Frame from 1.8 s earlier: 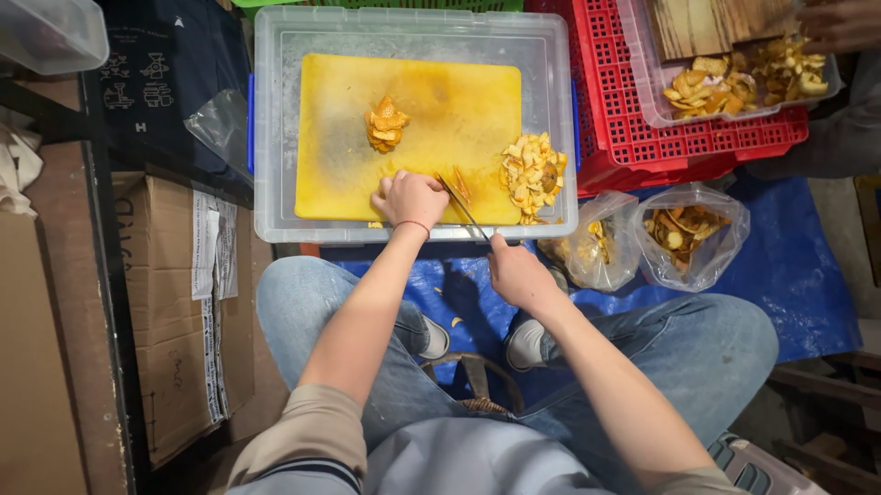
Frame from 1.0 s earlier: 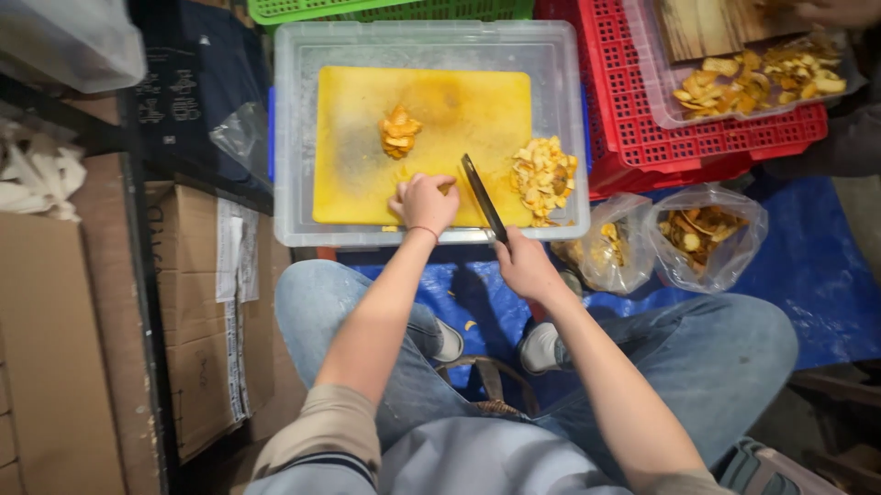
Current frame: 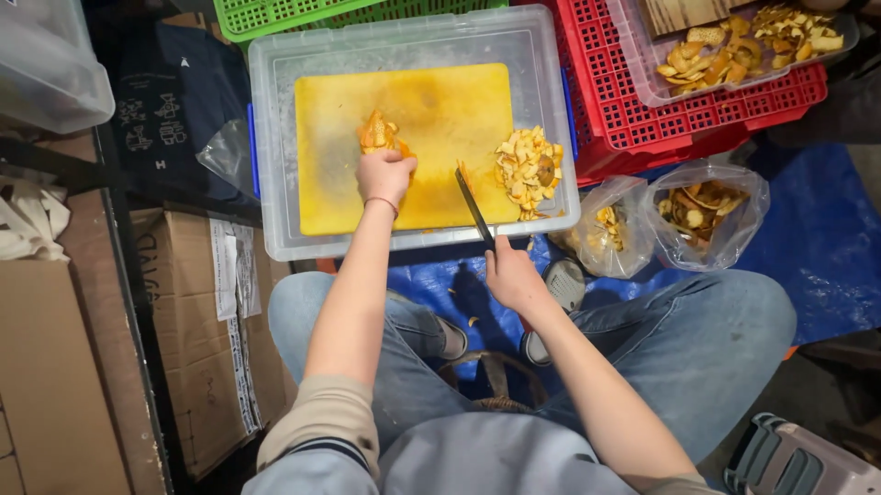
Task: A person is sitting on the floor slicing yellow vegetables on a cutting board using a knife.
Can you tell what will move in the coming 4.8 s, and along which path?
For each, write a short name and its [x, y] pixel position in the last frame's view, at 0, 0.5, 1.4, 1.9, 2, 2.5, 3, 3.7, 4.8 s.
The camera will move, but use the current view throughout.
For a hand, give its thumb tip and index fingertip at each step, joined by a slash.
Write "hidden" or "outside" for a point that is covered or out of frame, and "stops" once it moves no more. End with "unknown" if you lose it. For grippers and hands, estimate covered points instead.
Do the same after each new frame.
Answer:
black-bladed knife with red handle: [483, 228] [483, 230] [475, 229] [465, 217] [472, 222] [475, 228] [468, 218] [472, 230] [476, 231]
pale yellow vegetable piece: [401, 148] [429, 166] [424, 176] stops
orange-brown vegetable piece: hidden [430, 188] [448, 196] [447, 197] [447, 197] [446, 197] [446, 197] [446, 201] [445, 205]
left hand: [415, 164]/[404, 157] [436, 180]/[431, 177] [450, 204]/[450, 190] [450, 204]/[451, 192] [450, 204]/[450, 191] [450, 204]/[448, 190] [450, 205]/[449, 193] stops

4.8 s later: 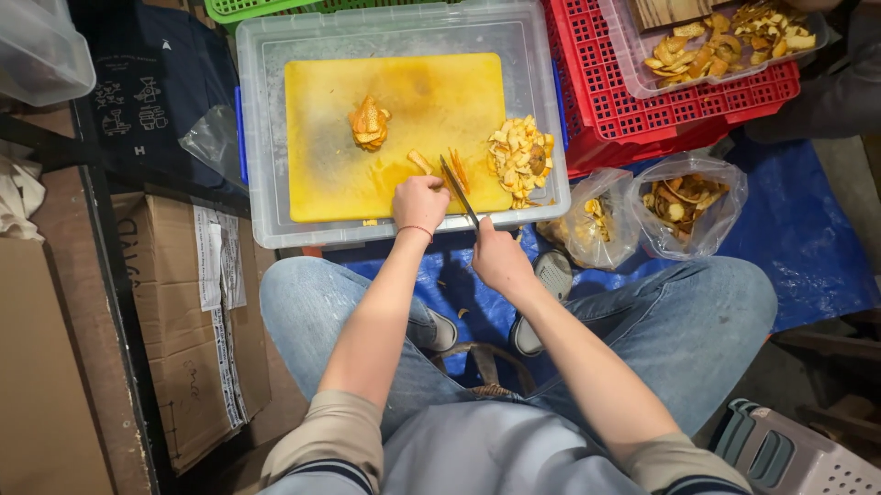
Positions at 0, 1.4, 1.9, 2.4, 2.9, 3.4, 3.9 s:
black-bladed knife with red handle: [471, 213] [469, 218] [468, 218] [466, 218] [467, 216] [460, 177] [474, 212]
right hand: [482, 242]/[484, 242] [478, 245]/[481, 248] [476, 245]/[479, 247] [477, 250]/[480, 249] [478, 249]/[481, 248] [473, 203]/[476, 203] [480, 240]/[485, 241]

